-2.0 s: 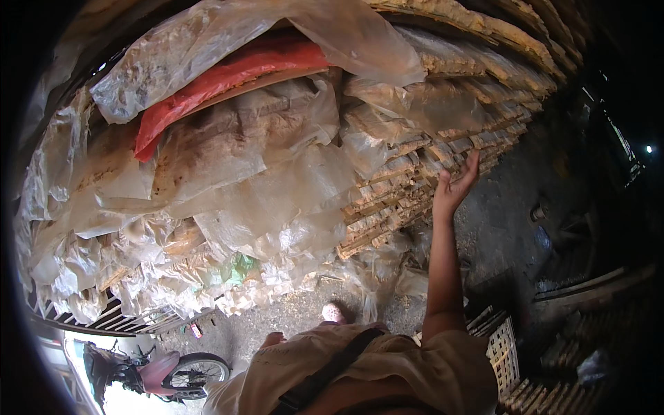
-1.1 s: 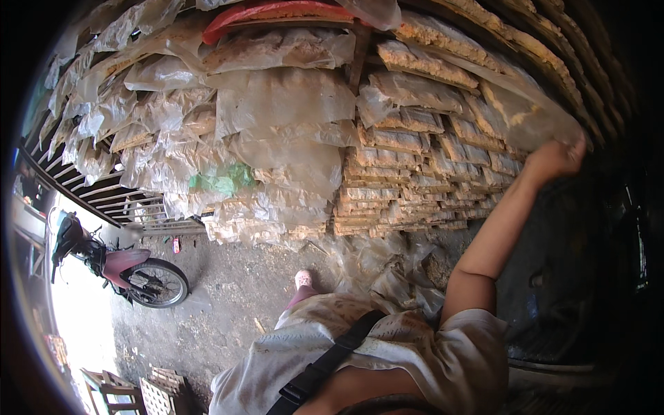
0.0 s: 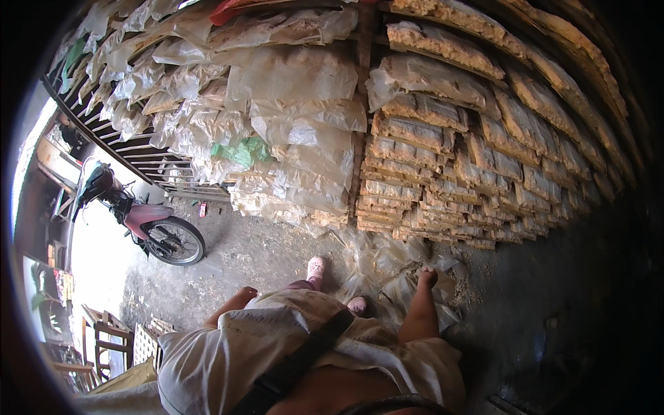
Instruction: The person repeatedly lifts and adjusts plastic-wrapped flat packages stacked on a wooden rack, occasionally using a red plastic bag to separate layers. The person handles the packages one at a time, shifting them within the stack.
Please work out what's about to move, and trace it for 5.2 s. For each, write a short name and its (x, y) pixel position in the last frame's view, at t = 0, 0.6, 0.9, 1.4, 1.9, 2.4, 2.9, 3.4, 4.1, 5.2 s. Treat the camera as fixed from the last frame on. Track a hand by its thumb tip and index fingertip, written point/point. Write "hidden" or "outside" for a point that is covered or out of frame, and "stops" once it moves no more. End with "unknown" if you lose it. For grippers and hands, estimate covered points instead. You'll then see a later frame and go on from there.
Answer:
translucent plastic sheet: (427, 265) (428, 249) (428, 249) hidden hidden hidden hidden hidden hidden hidden
translucent plastic sheet: (427, 81) (427, 81) (427, 81) (424, 89) (410, 74) (416, 67) (515, 173) (469, 323) (427, 264) (412, 265)
left hand: (257, 295)/(258, 290) (257, 291)/(258, 287) (261, 258)/(264, 255) (277, 234)/(280, 234) (278, 265)/(283, 263) (280, 270)/(287, 267) (273, 267)/(283, 265) (300, 235)/(303, 233) (269, 255)/(272, 253) (295, 243)/(297, 233)
right hand: (426, 267)/(429, 270) (405, 239)/(402, 240) (400, 229)/(398, 233) (419, 121)/(414, 127) (403, 98)/(394, 113) (414, 104)/(417, 91) (542, 365)/(539, 358) (435, 323)/(431, 324) (397, 253)/(397, 259) (396, 311)/(395, 309)

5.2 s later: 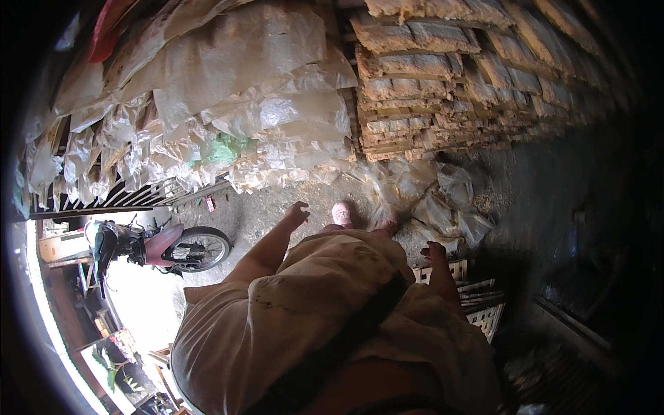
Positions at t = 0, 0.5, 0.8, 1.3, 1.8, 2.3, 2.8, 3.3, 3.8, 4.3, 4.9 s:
translucent plastic sheet: (239, 64) (239, 64) (239, 64) (208, 84) (330, 100) (475, 158) (464, 160) (434, 177) (229, 242) (229, 242) hidden
translucent plastic sheet: (194, 11) (194, 11) (194, 11) (194, 11) (194, 11) (194, 11) (194, 11) (194, 11) (203, 3) (151, 17) (151, 70)
left hand: (308, 216)/(306, 204) (296, 238)/(290, 231) (301, 256)/(294, 250) (261, 206)/(261, 198) (267, 202)/(269, 194) (327, 262)/(332, 255) (292, 261)/(298, 257) (263, 224)/(268, 221) (249, 203)/(255, 197) (244, 205)/(250, 197) (148, 174)/(156, 159)
right hand: (430, 244)/(428, 241) (389, 153)/(390, 142) (237, 78)/(215, 60) (247, 61)/(225, 52) (475, 210)/(485, 201) (466, 246)/(467, 239) (418, 195)/(418, 195) (393, 148)/(395, 148) (202, 23)/(163, 17) (130, 22)/(109, 29) (128, 153)/(118, 148)

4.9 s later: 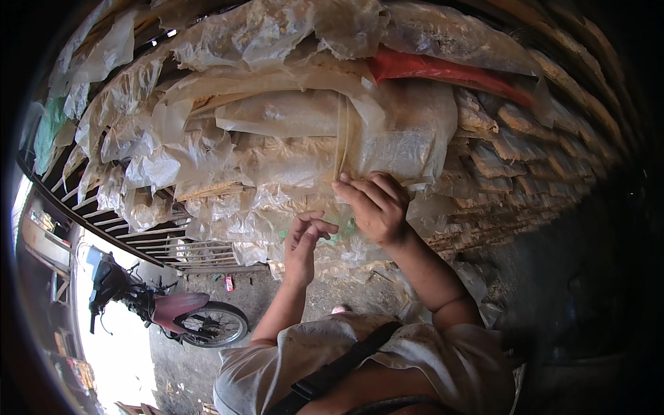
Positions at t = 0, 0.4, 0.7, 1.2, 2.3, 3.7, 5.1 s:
translucent plastic sheet: (396, 135) (401, 140) (396, 148) (370, 151) (364, 161) (347, 165) (350, 210)
left hand: (314, 227)/(321, 215) (342, 172)/(339, 154) (340, 177)/(335, 154) (289, 178)/(296, 171) (296, 224)/(266, 206) (269, 188)/(261, 168) (254, 314)/(258, 301)
right hand: (349, 195)/(344, 183) (370, 213)/(368, 203) (471, 135)/(457, 141) (466, 137)/(456, 136) (464, 139)/(459, 143) (460, 141)/(455, 146) (465, 144)/(458, 146)

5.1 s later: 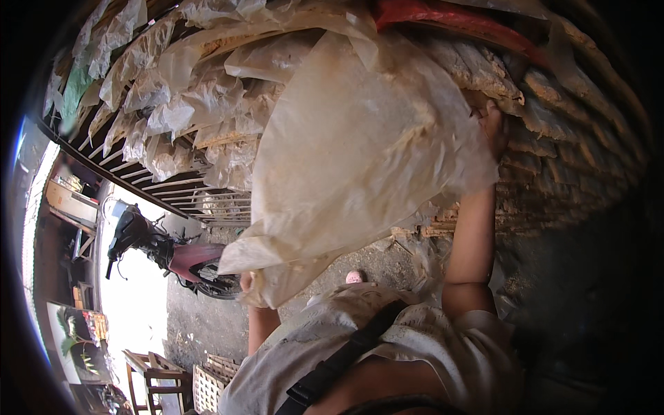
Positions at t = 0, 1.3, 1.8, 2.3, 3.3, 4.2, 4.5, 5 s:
translucent plastic sheet: (358, 161) (425, 260) (450, 275) (450, 275) (450, 275) hidden hidden hidden
translucent plastic sheet: outside outside outside outside outside (558, 133) (458, 264) (446, 275)
left hand: (253, 258)/(259, 246) (430, 294)/(437, 290) (362, 266)/(363, 259) (339, 257)/(341, 252) (359, 251)/(362, 245) (370, 242)/(376, 240) (361, 258)/(365, 258) (326, 289)/(323, 285)
right hand: (485, 105)/(478, 107) (447, 263)/(445, 260) (519, 134)/(521, 118) unknown

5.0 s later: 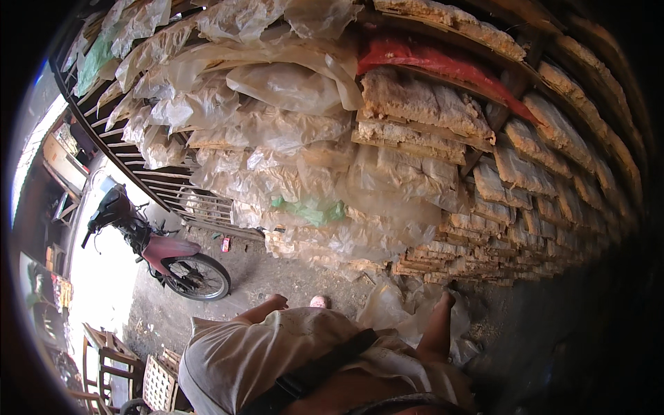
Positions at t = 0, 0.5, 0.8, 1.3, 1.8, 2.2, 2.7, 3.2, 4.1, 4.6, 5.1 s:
translucent plastic sheet: (405, 311) (364, 300) (364, 300) (364, 300) hidden hidden hidden hidden hidden hidden hidden
red plastic sheet: (444, 64) (437, 65) (430, 55) (427, 97) (382, 103) (360, 125) (377, 148) (389, 189) (406, 275) (347, 322) (347, 322)
translucent plastic sheet: (405, 176) (405, 176) (405, 176) (405, 176) (405, 176) (405, 176) (405, 176) (405, 176) (405, 176) (405, 176) (391, 179)
left hand: (284, 309)/(282, 305) (297, 314)/(299, 310) (294, 315)/(297, 312) (293, 302)/(297, 298) (266, 148)/(312, 141) (307, 126)/(321, 119) (332, 155)/(332, 163) (344, 276)/(330, 275) (415, 359)/(429, 356) (370, 319)/(377, 312) (287, 301)/(290, 297)
right hand: (443, 288)/(442, 291) (490, 81)/(479, 59) (454, 59)/(431, 35) (391, 146)/(375, 129) (289, 189)/(285, 171) (469, 112)/(457, 117) (486, 96)/(476, 98) (487, 95)/(477, 93) (423, 312)/(427, 302) (424, 258)/(421, 257) (438, 177)/(429, 184)

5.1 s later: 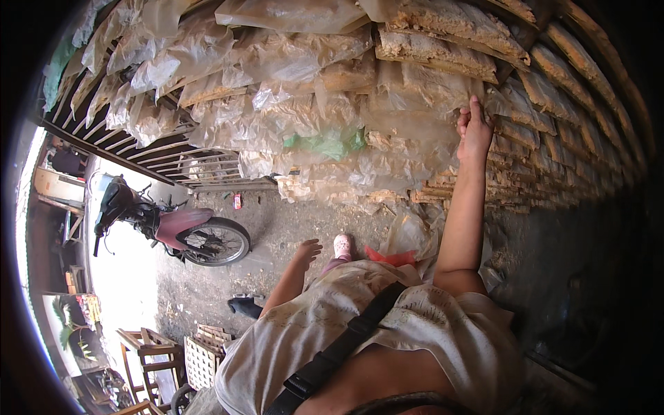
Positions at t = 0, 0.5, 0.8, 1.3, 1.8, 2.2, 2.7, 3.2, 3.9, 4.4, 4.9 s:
translucent plastic sheet: (425, 99) (407, 128) (427, 161) (438, 242) (452, 237) (429, 227) (429, 227) hidden hidden hidden hidden
translucent plastic sheet: hidden hidden hidden (414, 121) (414, 121) (414, 121) (402, 139) (421, 216) (473, 234) (466, 228) (466, 228)
left hand: (318, 244)/(320, 239) (336, 174)/(343, 175) (421, 179)/(401, 184) (433, 258)/(432, 263) (411, 235)/(413, 233) (328, 236)/(331, 234) (343, 207)/(348, 200) (338, 225)/(338, 222) (343, 229)/(339, 221) (320, 236)/(323, 234) (319, 225)/(322, 221)
right hand: (474, 97)/(465, 105) (406, 199)/(408, 206) (448, 290)/(450, 292) (473, 281)/(469, 284) (491, 226)/(486, 229) (459, 143)/(440, 153) (400, 179)/(406, 191) (455, 242)/(451, 245) (463, 234)/(459, 234) (434, 143)/(416, 151) (409, 147)/(405, 158)

